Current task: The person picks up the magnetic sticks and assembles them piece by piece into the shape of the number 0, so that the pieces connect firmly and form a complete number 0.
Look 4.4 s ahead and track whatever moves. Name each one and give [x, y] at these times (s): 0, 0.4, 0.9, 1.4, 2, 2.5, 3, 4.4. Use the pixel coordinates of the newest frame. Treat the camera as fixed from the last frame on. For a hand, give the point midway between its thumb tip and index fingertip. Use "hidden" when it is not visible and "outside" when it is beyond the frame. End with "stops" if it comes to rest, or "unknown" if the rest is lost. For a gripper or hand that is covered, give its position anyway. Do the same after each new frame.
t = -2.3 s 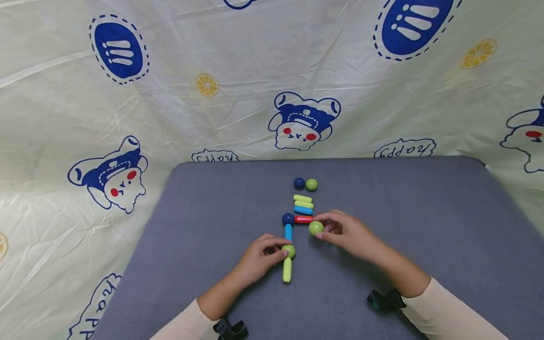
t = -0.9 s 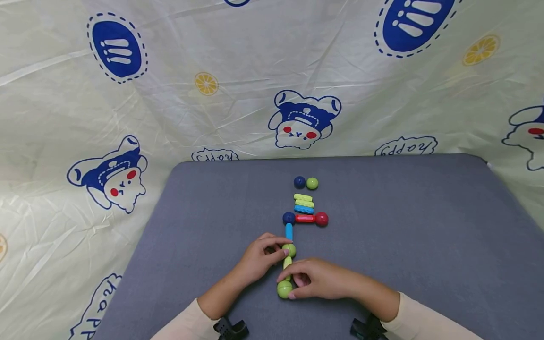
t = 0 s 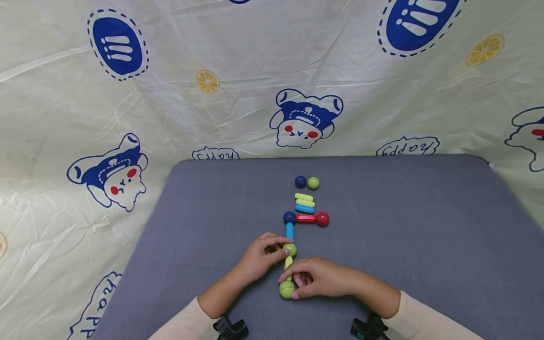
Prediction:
light blue magnetic stick: [305, 209] [305, 209] [305, 209] [305, 209] [305, 209] [305, 209] [305, 209] [306, 258]
right hand: [295, 287] [295, 280] [306, 243] [318, 208] [317, 207] [318, 208] [317, 208] [320, 257]

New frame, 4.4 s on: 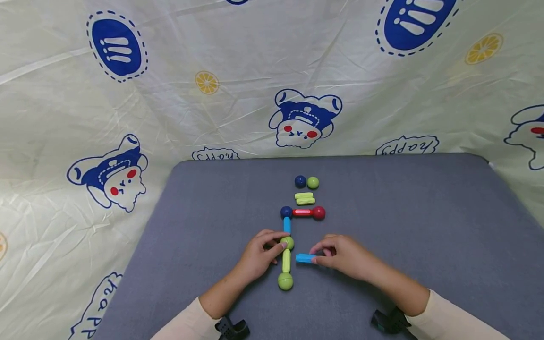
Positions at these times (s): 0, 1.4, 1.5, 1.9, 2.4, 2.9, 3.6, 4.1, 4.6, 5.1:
light blue magnetic stick: [306, 258] [304, 281] stops
left hand: [298, 238] [298, 237] [297, 237] [292, 247] [298, 273] stops
right hand: [319, 257] [318, 279] [318, 279] [318, 279] [317, 279] [318, 274] [333, 199] [326, 184] [321, 179] [327, 183]

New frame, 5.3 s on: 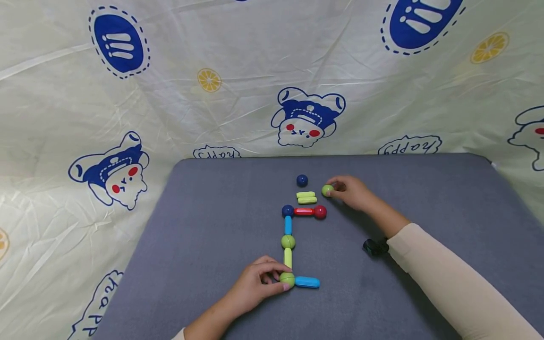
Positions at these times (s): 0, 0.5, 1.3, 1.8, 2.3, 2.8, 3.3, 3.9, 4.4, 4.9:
green magnetic ball: [327, 191] [337, 219] [334, 272] [330, 284] [327, 283] stops
right hand: [335, 189] [345, 217] [341, 269] [338, 280] [334, 280] [334, 278] [334, 278] [331, 249] [326, 208] [320, 198]

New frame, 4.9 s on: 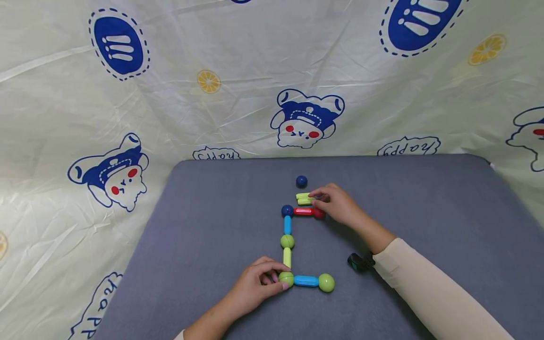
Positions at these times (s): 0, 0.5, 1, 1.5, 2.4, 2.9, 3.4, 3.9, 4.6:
lime green magnetic stick: [306, 201] [306, 201] [306, 201] [305, 198] [325, 227] [327, 256] stops
right hand: [319, 199] [316, 201] [316, 202] [316, 199] [332, 223] [332, 250] stops

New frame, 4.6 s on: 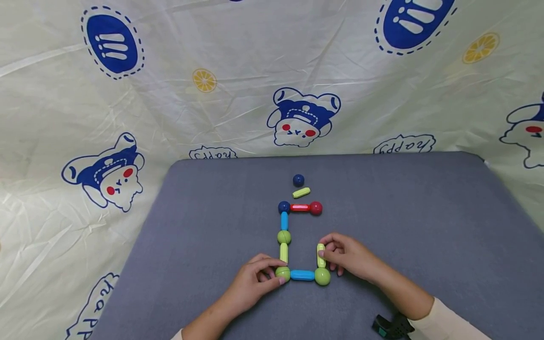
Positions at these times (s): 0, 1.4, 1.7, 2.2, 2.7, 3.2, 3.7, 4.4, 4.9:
dark blue magnetic ball: [298, 180] [298, 180] [298, 180] [298, 180] [298, 180] [295, 178] [301, 196] [316, 225] [318, 231]
left hand: [296, 270] [285, 225] [290, 195] [300, 176] [309, 177] [306, 177] [310, 194] [324, 223] [328, 229]
right hand: [326, 247] [329, 258] stops

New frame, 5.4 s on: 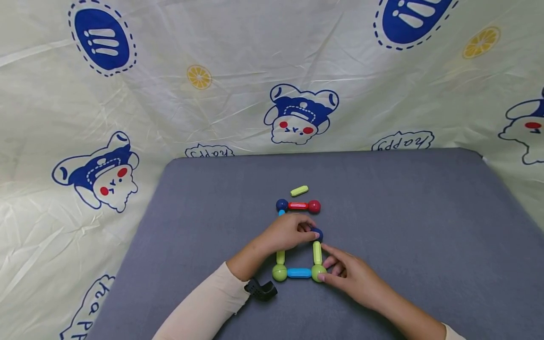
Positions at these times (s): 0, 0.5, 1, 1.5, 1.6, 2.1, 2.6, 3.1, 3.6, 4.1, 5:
left hand: [326, 231] [326, 231] [326, 231] [323, 226] [318, 223] [296, 232] stops
right hand: [327, 257] [326, 257] [327, 256] [326, 257] [326, 256] [326, 257] [326, 257] [334, 230] [324, 198] [312, 188] [308, 191]

